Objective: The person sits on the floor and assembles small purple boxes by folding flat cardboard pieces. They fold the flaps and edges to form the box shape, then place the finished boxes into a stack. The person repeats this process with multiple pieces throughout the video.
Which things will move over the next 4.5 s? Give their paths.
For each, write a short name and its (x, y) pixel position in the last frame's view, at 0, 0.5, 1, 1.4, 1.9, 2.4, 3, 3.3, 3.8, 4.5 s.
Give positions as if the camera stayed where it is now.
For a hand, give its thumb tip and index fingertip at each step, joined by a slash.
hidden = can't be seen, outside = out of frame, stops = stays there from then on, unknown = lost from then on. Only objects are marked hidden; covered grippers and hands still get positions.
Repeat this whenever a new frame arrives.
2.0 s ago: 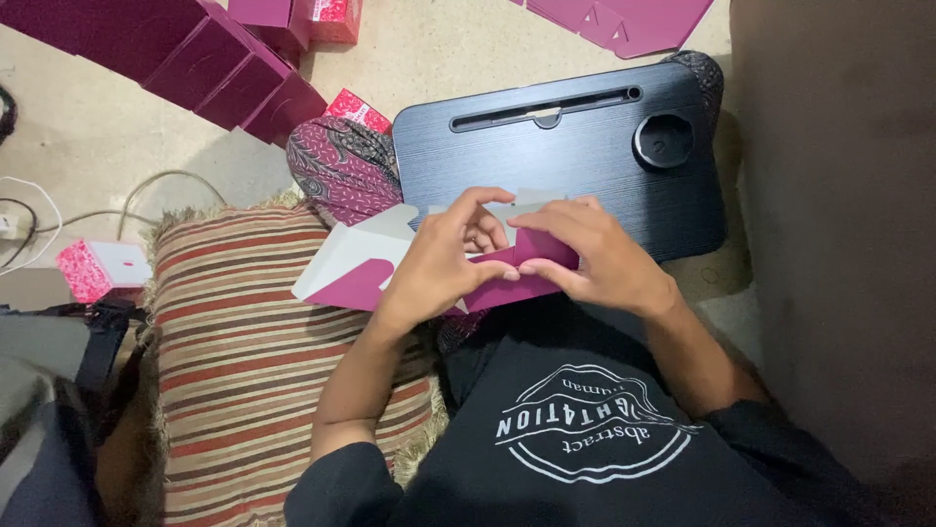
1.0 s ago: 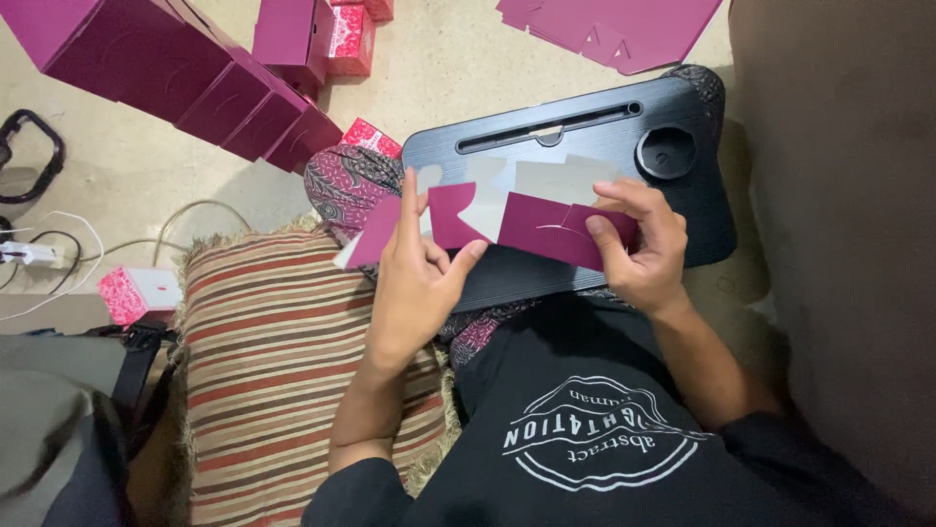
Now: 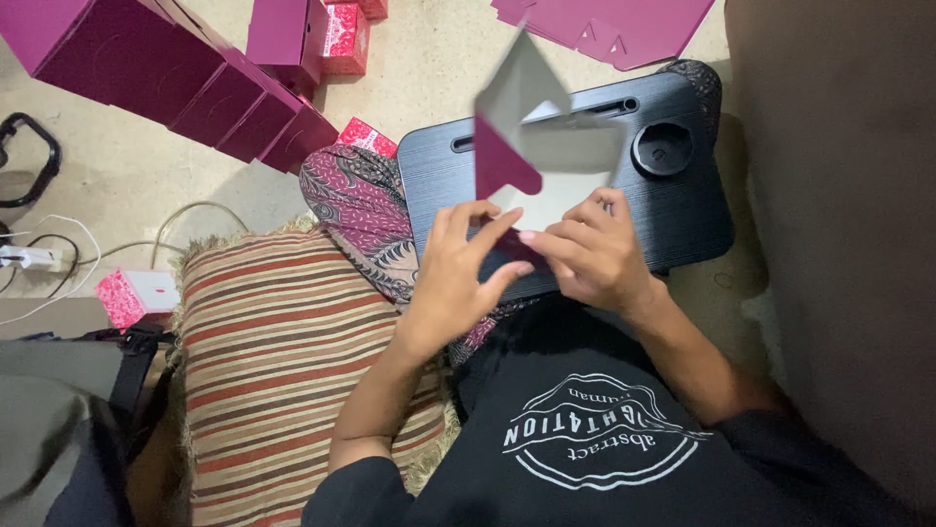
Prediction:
purple cardboard box: (544, 176) (514, 200) (522, 185) (512, 176) (511, 174) (513, 162) (543, 179) (513, 180) (500, 228) (528, 235)
left hand: (530, 267)/(519, 215) (464, 233)/(460, 197) (524, 239)/(516, 215) (513, 258)/(518, 247) (517, 239)/(530, 234) (527, 242)/(516, 229) (533, 243)/(530, 215) (556, 259)/(556, 232) (470, 212)/(443, 208) (443, 205)/(456, 211)
right hand: (534, 245)/(520, 235) (530, 293)/(512, 277) (579, 263)/(556, 251) (543, 248)/(544, 233) (532, 231)/(535, 215) (542, 225)/(546, 226) (562, 233)/(561, 231) (562, 240)/(562, 231) (551, 252)/(572, 241) (590, 220)/(610, 195)

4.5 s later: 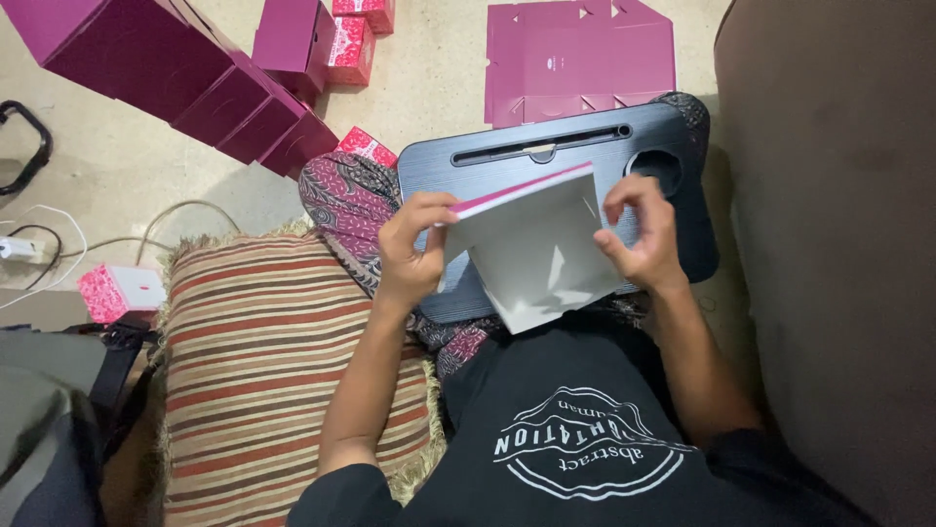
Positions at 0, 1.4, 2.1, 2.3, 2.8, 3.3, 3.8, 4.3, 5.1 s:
purple cardboard box: (529, 246) (544, 275) (512, 247) (504, 246) (495, 252) (497, 251) (497, 249) (497, 244) (494, 190)
left hand: (448, 213)/(461, 219) (513, 258)/(533, 253) (458, 242)/(461, 211) (468, 220)/(458, 188) (451, 226)/(458, 194) (454, 227)/(460, 190) (457, 233)/(460, 193) (458, 234)/(463, 198) (468, 229)/(468, 215)
right hand: (591, 235)/(610, 212) (559, 263)/(546, 257) (574, 220)/(573, 200) (573, 205)/(571, 199) (573, 215)/(569, 208) (577, 207)/(573, 202) (585, 203)/(577, 200) (583, 213)/(574, 201) (558, 210)/(560, 203)

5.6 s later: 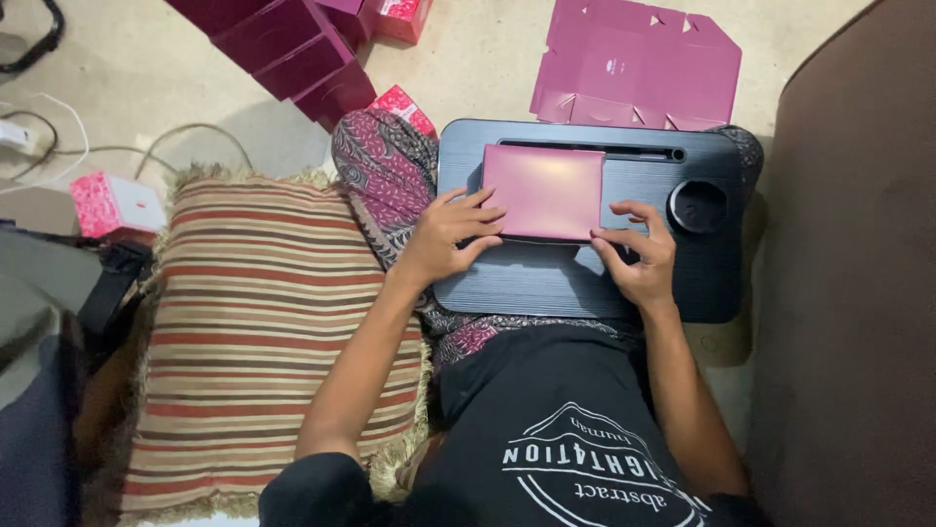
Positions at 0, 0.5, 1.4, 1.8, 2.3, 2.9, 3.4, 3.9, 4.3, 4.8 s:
purple cardboard box: (543, 195) (562, 187) (469, 41) (442, 41) (449, 22) (442, 28) stops
flat purple and white cardboard box blank: hidden hidden hidden hidden (662, 34) (660, 29) outside outside (553, 137) (540, 142)
left hand: (505, 239)/(501, 233) (525, 274)/(506, 164) (494, 54)/(440, 32) (476, 77)/(435, 47) (488, 42)/(463, 8) (599, 126)/(619, 70) (616, 10)/(638, 7) (461, 51)/(454, 48) (467, 216)/(470, 211) (451, 145)/(432, 103)
right hand: (594, 236)/(599, 231) (609, 203)/(618, 171) (536, 111)/(530, 102) (540, 112)/(533, 106) (539, 112)/(530, 108) (550, 120)/(550, 142) (541, 107)/(541, 116) (557, 64)/(543, 81) (633, 34)/(590, 49) (602, 76)/(590, 45)

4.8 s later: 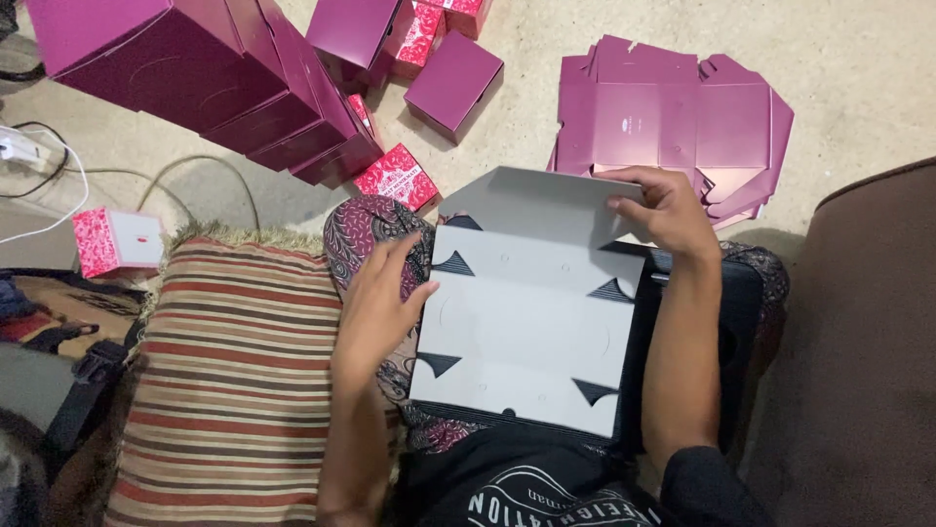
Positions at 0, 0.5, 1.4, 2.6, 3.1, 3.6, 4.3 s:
flat purple and white cardboard box blank: (526, 300) (541, 335) (529, 338) (510, 309) (522, 329) (528, 353) (531, 328)
left hand: (433, 286)/(419, 234) (525, 318)/(523, 266) (510, 333)/(515, 270) (489, 273)/(483, 266) (501, 382)/(504, 357) (520, 373)/(521, 296) (509, 352)/(508, 282)
right hand: (610, 211)/(599, 180) (597, 349)/(565, 310) (526, 328)/(561, 250) unknown

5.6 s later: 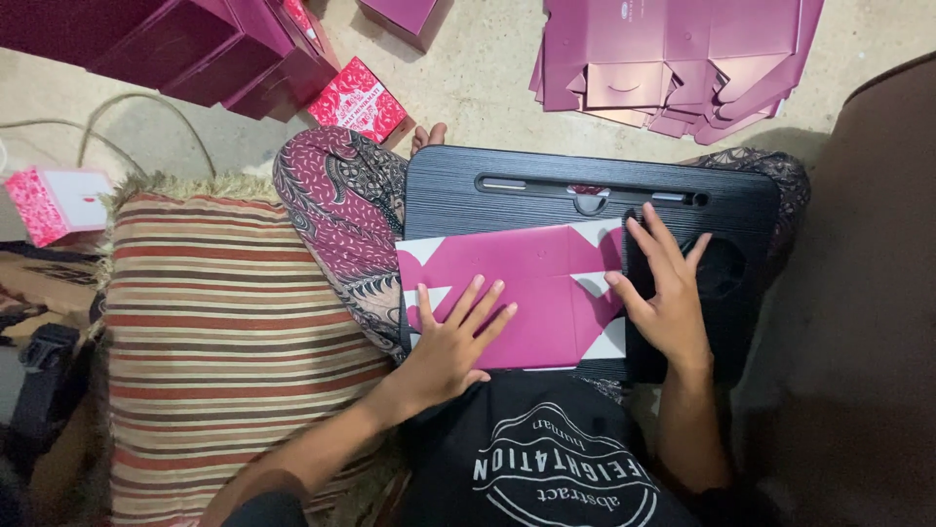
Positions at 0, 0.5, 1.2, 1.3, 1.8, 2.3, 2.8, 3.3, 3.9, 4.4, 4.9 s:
flat purple and white cardboard box blank: (515, 297) (527, 288) (548, 227) (545, 213) (495, 192) (509, 240) (499, 260) (506, 247) (502, 234) (492, 256) (527, 271)
left hand: (489, 379)/(515, 309) (494, 357)/(527, 336) (518, 282)/(550, 252) (545, 362)/(575, 315) (536, 368)/(536, 271) (528, 358)/(542, 303) (525, 303)/(526, 278) (516, 287)/(530, 268) (516, 291)/(527, 267) (505, 341)/(513, 336) (492, 293)/(480, 241)
right hand: (606, 275)/(626, 222) (644, 259)/(659, 222) (652, 251)/(672, 213) (665, 253)/(668, 215) (642, 246)/(627, 200) (628, 294)/(632, 254) (579, 354)/(593, 338) (516, 319)/(531, 275) (602, 292)/(626, 256) (579, 334)/(583, 360) (650, 320)/(643, 290)

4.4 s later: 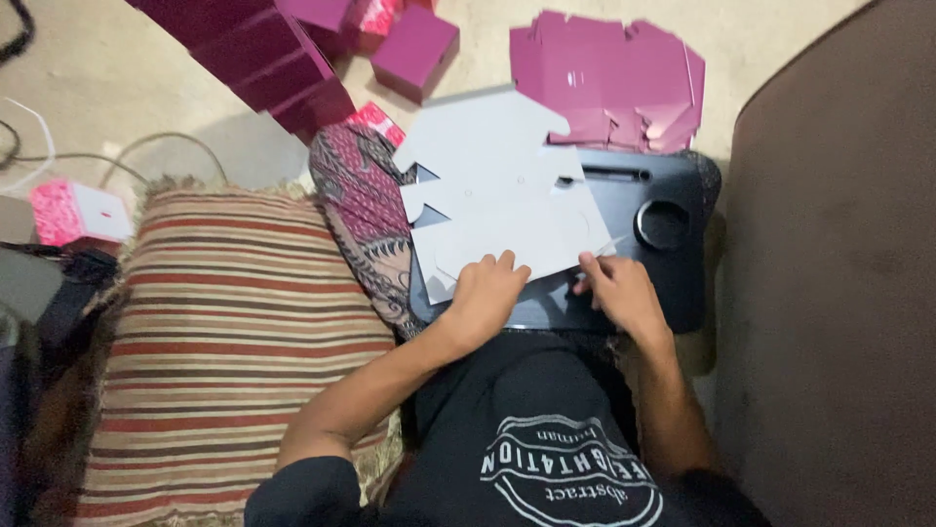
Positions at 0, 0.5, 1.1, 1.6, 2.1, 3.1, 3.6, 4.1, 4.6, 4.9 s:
flat purple and white cardboard box blank: (497, 202) (526, 212) (488, 224) (458, 234) (439, 258) (439, 264) (488, 255) (501, 254) (516, 256) (521, 253)
left hand: (510, 287)/(517, 280) (500, 225)/(488, 183) (372, 218)/(360, 210) (476, 200)/(490, 149) (451, 189)/(460, 165) (417, 223)/(417, 156) (446, 239)/(453, 236) (411, 198)/(417, 165) (428, 277)/(435, 221) (436, 334)/(440, 245)
right hand: (575, 254)/(580, 291) (630, 247)/(621, 226) (599, 210)/(595, 204) (551, 221)/(545, 188) (493, 234)/(526, 168) (416, 254)/(440, 197) (459, 241)/(467, 192) (459, 230)/(493, 186) (437, 250)/(448, 193) (437, 243)/(454, 190)

